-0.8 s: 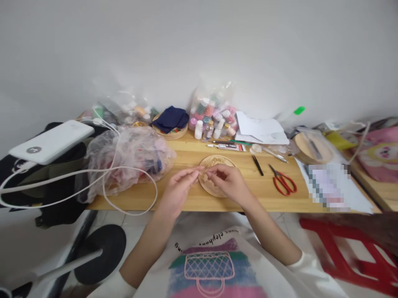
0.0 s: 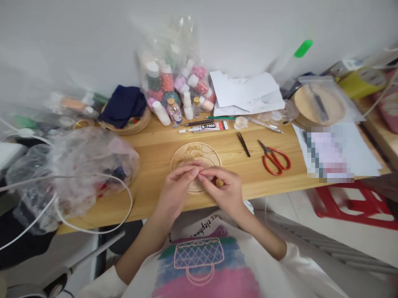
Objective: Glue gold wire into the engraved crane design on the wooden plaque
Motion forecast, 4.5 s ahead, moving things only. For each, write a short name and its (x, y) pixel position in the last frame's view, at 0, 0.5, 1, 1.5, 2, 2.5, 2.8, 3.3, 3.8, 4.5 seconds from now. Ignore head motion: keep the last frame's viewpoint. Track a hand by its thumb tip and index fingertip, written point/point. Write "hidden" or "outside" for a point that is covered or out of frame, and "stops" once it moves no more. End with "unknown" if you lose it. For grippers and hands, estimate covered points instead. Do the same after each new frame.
black tweezers: (244, 144) (244, 144) (244, 144) (244, 144) (246, 140) (254, 155) (243, 156) (235, 158) (231, 160) (230, 159)
thin piece of gold wire: (200, 171) (209, 151) (207, 153) (210, 154) stops
left hand: (201, 172)/(198, 171) (193, 154)/(196, 146) (173, 160)/(174, 152) (171, 160)/(175, 156) (196, 135)/(200, 136) (210, 135)/(213, 135) stops
right hand: (200, 177)/(197, 178) (220, 161)/(218, 164) (219, 154)/(222, 162) (241, 136)/(243, 137) (246, 142)/(247, 145) (258, 145)/(253, 139) (231, 154)/(229, 142) (221, 160)/(222, 154) (220, 161)/(218, 156) (219, 160)/(217, 156)

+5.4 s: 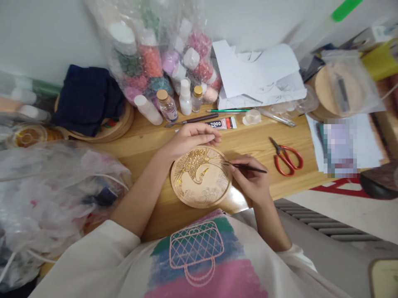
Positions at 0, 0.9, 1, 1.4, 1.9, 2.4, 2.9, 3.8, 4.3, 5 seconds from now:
round wooden plaque with crane design: (201, 176) (201, 176) (201, 176) (201, 176) (201, 176) (201, 176) (201, 176) (203, 176) (194, 170) (195, 171)
black tweezers: (246, 167) (257, 163) (259, 163) (260, 161) (272, 166) (297, 172) (298, 173) (257, 153) (251, 155) (250, 149)
thin piece of gold wire: (218, 163) (229, 162) (230, 162) (230, 161) (234, 164) (246, 170) (246, 171) (229, 156) (225, 162) (224, 161)
left hand: (219, 139)/(220, 137) (216, 175)/(219, 165) (216, 175)/(220, 163) (217, 170)/(219, 164) (222, 162)/(224, 164) (235, 172)/(243, 173) (238, 171)/(242, 174) (211, 191)/(188, 159) (192, 185)/(166, 148) (176, 195)/(166, 177)
right hand: (230, 168)/(230, 165) (239, 165)/(239, 161) (240, 164)/(240, 161) (241, 163)/(242, 161) (249, 171)/(249, 164) (264, 177)/(263, 172) (265, 177)/(264, 172) (243, 157)/(237, 158) (238, 160)/(233, 161) (234, 157)/(232, 155)

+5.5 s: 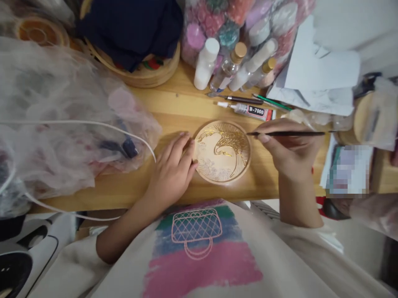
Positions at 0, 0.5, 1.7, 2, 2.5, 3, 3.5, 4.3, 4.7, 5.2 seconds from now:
black tweezers: (287, 133) (292, 153) (272, 181) (272, 181) (271, 181) (271, 182) (269, 183) (269, 183) (269, 184) (272, 184)
thin piece of gold wire: (245, 137) (253, 151) (241, 177) stops
left hand: (195, 162)/(197, 142) (194, 156)/(199, 139) (235, 182)/(241, 169) stops
right hand: (256, 136)/(258, 133) (267, 152)/(269, 151) (254, 178)/(256, 176) (254, 179)/(256, 177) (254, 179)/(256, 176) (254, 179)/(256, 176) (254, 180)/(254, 177) (254, 180)/(256, 177) stops

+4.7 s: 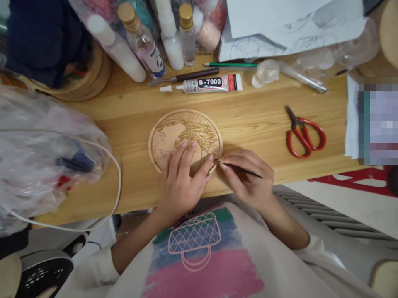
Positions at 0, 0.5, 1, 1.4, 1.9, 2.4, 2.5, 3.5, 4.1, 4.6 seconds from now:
black tweezers: (240, 169) (243, 169) (242, 167) (242, 166) (244, 166) (251, 162) (251, 160) (243, 166) (241, 170) (252, 162)
right hand: (224, 167)/(220, 165) (226, 167)/(220, 164) (224, 166)/(219, 164) (225, 166)/(218, 163) (226, 166)/(221, 161) (229, 162)/(226, 159) (230, 160)/(228, 157) (225, 166)/(221, 163) (224, 168)/(220, 164) (230, 162)/(229, 159)

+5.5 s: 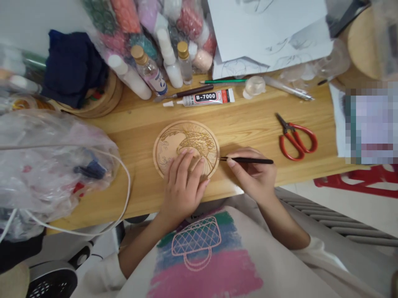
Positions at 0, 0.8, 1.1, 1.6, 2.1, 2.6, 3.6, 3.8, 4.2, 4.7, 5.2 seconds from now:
round wooden plaque with crane design: (186, 152) (185, 156) (186, 146) stops
black tweezers: (247, 160) (236, 153) (227, 132) (231, 90) (227, 105) (232, 101) (229, 94) stops
left hand: (205, 178)/(207, 161) (157, 167)/(141, 149) (153, 145)/(134, 126) (178, 109)/(184, 107) (162, 103)/(167, 104) (164, 107)/(169, 108) (164, 108)/(171, 108) (123, 97)/(126, 95) (124, 111)/(127, 116) (125, 109)/(128, 114) (128, 106)/(134, 111)
right hand: (228, 161)/(228, 159) (227, 153)/(224, 141) (218, 132)/(214, 124) (205, 96)/(208, 111) (207, 100)/(221, 124) (214, 94)/(228, 119) (219, 83)/(224, 105) stops

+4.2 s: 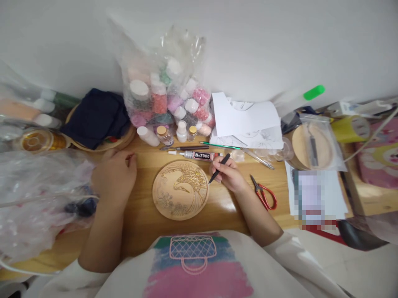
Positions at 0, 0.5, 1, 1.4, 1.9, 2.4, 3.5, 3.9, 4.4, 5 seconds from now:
left hand: (133, 155)/(133, 156) (135, 153)/(134, 155) (138, 151)/(140, 153) (141, 150)/(140, 151) (137, 151)/(136, 151) (137, 153)/(139, 153) unknown

